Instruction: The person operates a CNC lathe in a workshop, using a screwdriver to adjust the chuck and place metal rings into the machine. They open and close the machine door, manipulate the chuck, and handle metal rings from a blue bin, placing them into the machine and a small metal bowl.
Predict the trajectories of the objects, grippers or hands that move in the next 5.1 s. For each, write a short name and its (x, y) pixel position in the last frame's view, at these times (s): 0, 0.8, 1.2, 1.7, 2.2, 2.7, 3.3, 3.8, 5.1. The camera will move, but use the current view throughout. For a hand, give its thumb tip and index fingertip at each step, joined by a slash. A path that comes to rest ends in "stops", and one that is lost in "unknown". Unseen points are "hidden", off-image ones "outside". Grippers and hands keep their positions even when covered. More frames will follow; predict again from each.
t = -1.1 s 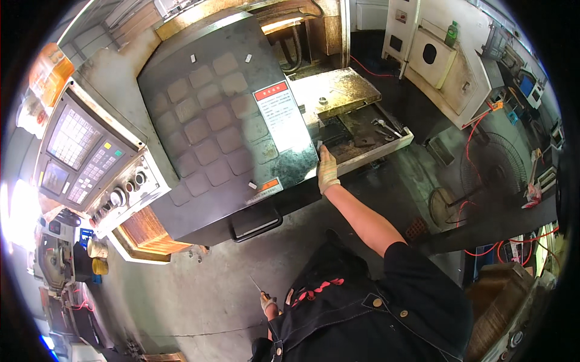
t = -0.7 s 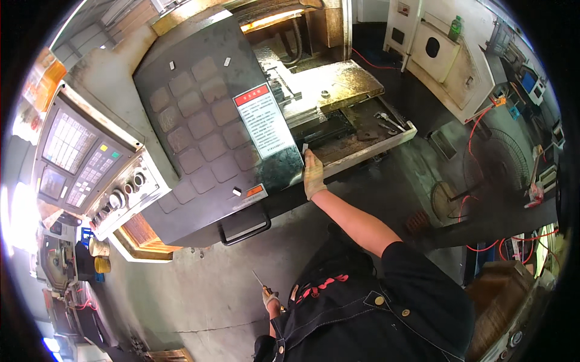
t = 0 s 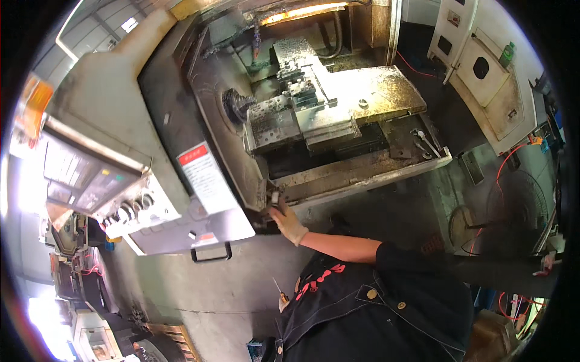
dark sliding lathe door with grey window grid: (188, 158) (169, 139) (169, 139) (169, 139) (169, 139) (169, 139) (169, 139) (169, 139) (194, 202)
orange-handled screwdriver: (282, 294) (286, 211) (282, 213) (286, 226) (256, 142) (254, 141) (271, 222) (167, 234) (183, 211)
small metal ring: (275, 196) (342, 91) (256, 99) (259, 108) (262, 112) (260, 109) (252, 108) (260, 101) hidden
left hand: (289, 298)/(283, 294) (294, 219)/(287, 215) (293, 219)/(287, 214) (297, 232)/(290, 228) (264, 151)/(258, 161) (260, 153)/(253, 155) (279, 220)/(276, 217) (168, 241)/(161, 227) (192, 218)/(183, 210)
right hand: (270, 211)/(274, 199) (335, 94)/(332, 92) (246, 108)/(257, 99) (254, 108)/(258, 107) (256, 108)/(256, 109) (256, 106)/(256, 107) (251, 114)/(251, 106) (257, 102)/(257, 98) (251, 225)/(248, 224)

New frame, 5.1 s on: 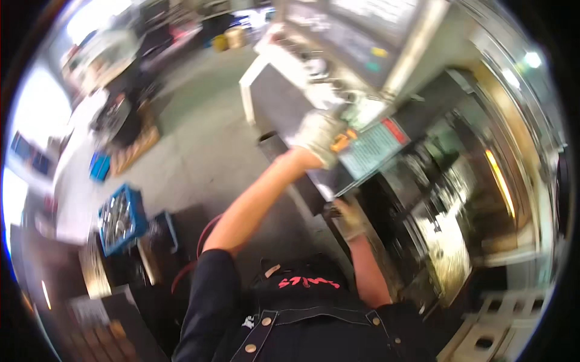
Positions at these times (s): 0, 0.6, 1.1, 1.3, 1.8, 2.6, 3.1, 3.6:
dark sliding lathe door with grey window grid: (362, 149) (239, 129) stops
orange-handled screwdriver: (347, 137) (218, 259) (185, 297) (187, 323) (196, 342) (180, 343) stops
dark sliding lathe door with amber window grid: (104, 333) (104, 333) (104, 333) (104, 333) (111, 356) stops
left hand: (341, 147)/(346, 136) (223, 266)/(219, 258) (196, 302)/(186, 296) (198, 326)/(188, 322) (204, 338)/(201, 341) (187, 346)/(189, 351) (190, 295)/(187, 290) (255, 277)/(259, 267)
right hand: (332, 200)/(329, 196) (360, 265)/(360, 264) (270, 210)/(270, 212) (201, 218)/(202, 220) (149, 271)/(146, 266) (192, 289)/(188, 285) (198, 298)/(186, 289) (263, 267)/(261, 262)

